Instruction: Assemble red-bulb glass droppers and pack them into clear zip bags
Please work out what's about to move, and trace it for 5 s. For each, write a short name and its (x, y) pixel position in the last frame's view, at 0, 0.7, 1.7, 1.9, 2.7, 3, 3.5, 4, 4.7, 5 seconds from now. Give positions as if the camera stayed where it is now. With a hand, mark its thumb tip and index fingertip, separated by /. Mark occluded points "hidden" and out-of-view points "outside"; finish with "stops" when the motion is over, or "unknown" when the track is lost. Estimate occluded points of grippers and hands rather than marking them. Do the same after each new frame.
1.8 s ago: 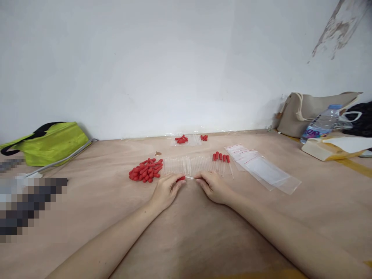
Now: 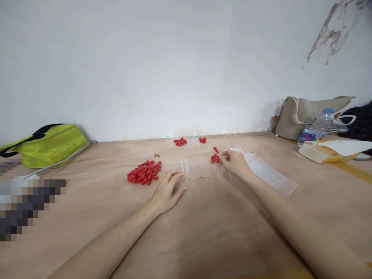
red rubber bulb: (216, 150) (220, 157) (223, 158) stops
red rubber bulb: hidden hidden hidden hidden hidden (154, 174) (170, 169) (180, 179) (183, 184) (184, 186)
clear glass dropper tube: hidden hidden hidden hidden (202, 165) (201, 166) (200, 167) (193, 179) (192, 183) (192, 185)
left hand: (184, 187)/(185, 175) (182, 187)/(185, 184) (182, 187)/(184, 186) (176, 180)/(177, 180) (158, 176)/(158, 177) (158, 173)/(157, 173) (169, 170)/(170, 168) (180, 181)/(181, 173) (184, 185)/(189, 184) (184, 187)/(189, 187)
right hand: (220, 159)/(219, 159) (220, 164)/(221, 165) (217, 166)/(219, 167) (218, 161)/(221, 164) (208, 171)/(203, 169) (207, 171)/(202, 170) (207, 172)/(201, 170) (200, 179)/(196, 179) (199, 183)/(194, 183) (200, 183)/(195, 184)

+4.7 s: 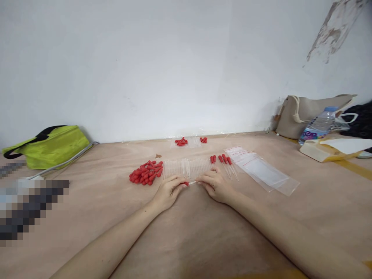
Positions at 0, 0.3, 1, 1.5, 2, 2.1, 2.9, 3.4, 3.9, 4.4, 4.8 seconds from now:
red rubber bulb: (185, 184) (186, 186) (184, 187) (183, 187) (181, 184) (188, 176) (218, 157) stops
clear glass dropper tube: hidden hidden hidden hidden hidden hidden hidden hidden hidden (210, 161) (197, 177)
left hand: (186, 184)/(191, 183) (186, 186)/(191, 187) (187, 189)/(190, 188) (186, 189)/(191, 186) (184, 187)/(187, 180) (181, 184)/(183, 174) (178, 180)/(179, 178) (179, 181)/(180, 180) (179, 180)/(180, 180) (151, 161)/(149, 163) (154, 159)/(146, 162)
right hand: (201, 182)/(196, 183) (202, 182)/(197, 183) (201, 185)/(195, 186) (197, 186)/(193, 188) (196, 185)/(196, 188) (204, 175)/(204, 178) (219, 161)/(221, 163) (216, 164)/(218, 164) (215, 166)/(215, 167) (214, 164)/(214, 165) (205, 182)/(207, 182)

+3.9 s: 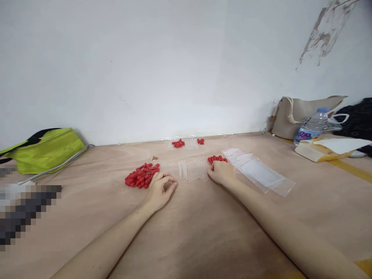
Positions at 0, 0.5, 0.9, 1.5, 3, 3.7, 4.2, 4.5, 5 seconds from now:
red rubber bulb: hidden hidden hidden hidden (185, 194) (182, 195) (203, 158) (213, 157) (212, 156)
clear glass dropper tube: hidden (207, 162) (194, 179) (199, 175) (193, 190) (192, 193) (210, 166) hidden hidden
left hand: (175, 183)/(176, 183) (147, 164)/(145, 166) (150, 162)/(143, 165) unknown
right hand: (212, 168)/(212, 169) (211, 166)/(211, 166) (202, 184)/(203, 184) (206, 180)/(202, 179) (202, 188)/(195, 189) (197, 191)/(193, 194) (212, 169)/(211, 172) (217, 161)/(218, 163) (210, 165)/(211, 168)

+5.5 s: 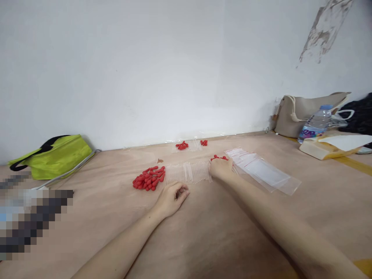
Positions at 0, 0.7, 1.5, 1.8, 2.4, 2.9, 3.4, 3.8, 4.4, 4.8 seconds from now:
red rubber bulb: hidden (158, 164) (188, 185) (189, 187) (192, 193) (192, 199) (193, 199) (193, 184) (221, 158) (221, 157)
clear glass dropper tube: hidden (214, 173) (204, 180) (200, 186) (200, 191) (201, 197) (200, 197) (203, 187) hidden hidden
left hand: (186, 191)/(187, 191) (162, 171)/(160, 170) (191, 188)/(184, 188) (192, 190)/(191, 185) (194, 195)/(197, 194) (195, 200)/(196, 200) (194, 199)/(197, 199) (189, 192)/(192, 182) (192, 198)/(189, 203) (190, 198)/(186, 202)
right hand: (214, 167)/(214, 168) (219, 178)/(221, 180) (215, 186)/(207, 183) (210, 188)/(205, 188) (210, 189)/(202, 190) (210, 195)/(204, 197) (205, 196)/(200, 198) (208, 188)/(208, 190) (225, 164)/(226, 164) (212, 168)/(215, 171)

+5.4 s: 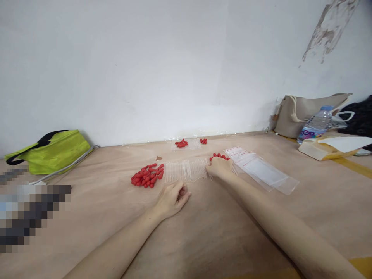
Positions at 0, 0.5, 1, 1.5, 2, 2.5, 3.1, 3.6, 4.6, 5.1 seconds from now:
red rubber bulb: hidden hidden (159, 159) (182, 177) (187, 184) (188, 187) (190, 191) (190, 195) (219, 156) (220, 156)
clear glass dropper tube: hidden (208, 179) (210, 179) (204, 177) (200, 182) (199, 186) (199, 190) (199, 193) hidden hidden
right hand: (209, 166)/(211, 168) (213, 181)/(214, 183) (215, 182)/(217, 184) (214, 183)/(207, 180) (209, 184)/(203, 182) (210, 187)/(201, 186) (211, 189)/(202, 190) (207, 192)/(201, 194) (220, 161)/(221, 161) (217, 164)/(220, 165)

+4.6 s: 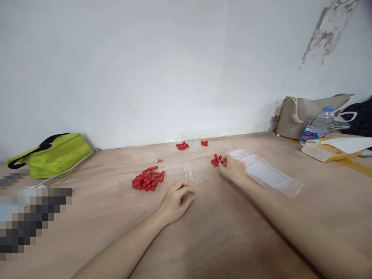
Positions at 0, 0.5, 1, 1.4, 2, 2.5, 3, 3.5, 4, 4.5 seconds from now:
red rubber bulb: hidden hidden hidden hidden (155, 162) (186, 184) (187, 188) (189, 193) (189, 196) (189, 196)
clear glass dropper tube: hidden hidden hidden hidden (212, 174) (203, 180) (200, 186) (199, 192) stops
left hand: (192, 198)/(196, 194) (193, 198)/(195, 198) (193, 198)/(196, 198) (187, 186)/(186, 188) (160, 162)/(156, 161) (188, 186)/(186, 184) (191, 192)/(193, 187) (192, 195)/(196, 195) stops
right hand: (222, 163)/(222, 163) (219, 166)/(222, 167) (212, 170)/(215, 174) (213, 171)/(215, 172) (215, 175)/(217, 178) (215, 183)/(207, 182) (208, 188)/(204, 189) (207, 191)/(201, 193) (207, 193)/(201, 195) (204, 194)/(199, 197)

